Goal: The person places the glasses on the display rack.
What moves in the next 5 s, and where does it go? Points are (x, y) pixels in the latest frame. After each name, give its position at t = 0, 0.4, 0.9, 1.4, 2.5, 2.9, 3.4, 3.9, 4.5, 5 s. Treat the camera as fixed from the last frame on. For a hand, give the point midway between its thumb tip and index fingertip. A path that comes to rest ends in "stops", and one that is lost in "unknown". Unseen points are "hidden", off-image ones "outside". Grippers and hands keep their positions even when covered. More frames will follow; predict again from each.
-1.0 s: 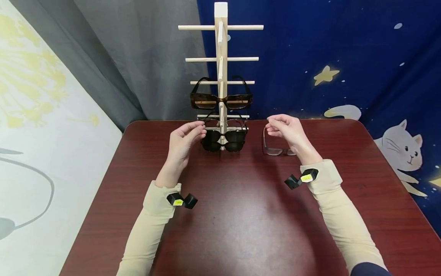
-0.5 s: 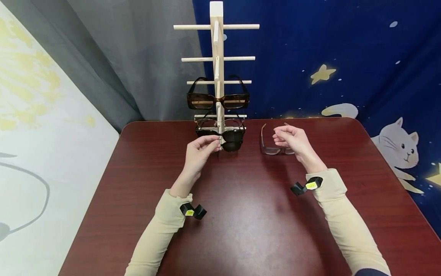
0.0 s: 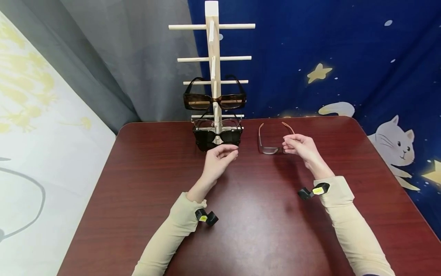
gray eyeglasses with orange temple tips: (280, 149) (280, 149) (280, 149) (280, 149) (281, 149) (282, 149) (286, 148) (294, 142) (307, 133) (314, 125)
left hand: (233, 151) (250, 156) (260, 152) (258, 146) (258, 145) (260, 144) (263, 141) (268, 133) (276, 119) (276, 111)
right hand: (280, 139) (292, 142) (303, 144) (299, 144) (295, 142) (298, 143) (302, 142) (312, 136) (330, 124) (343, 112)

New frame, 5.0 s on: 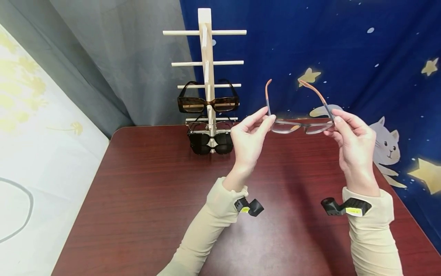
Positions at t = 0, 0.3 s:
left hand: (267, 112) (258, 106)
right hand: (330, 113) (327, 104)

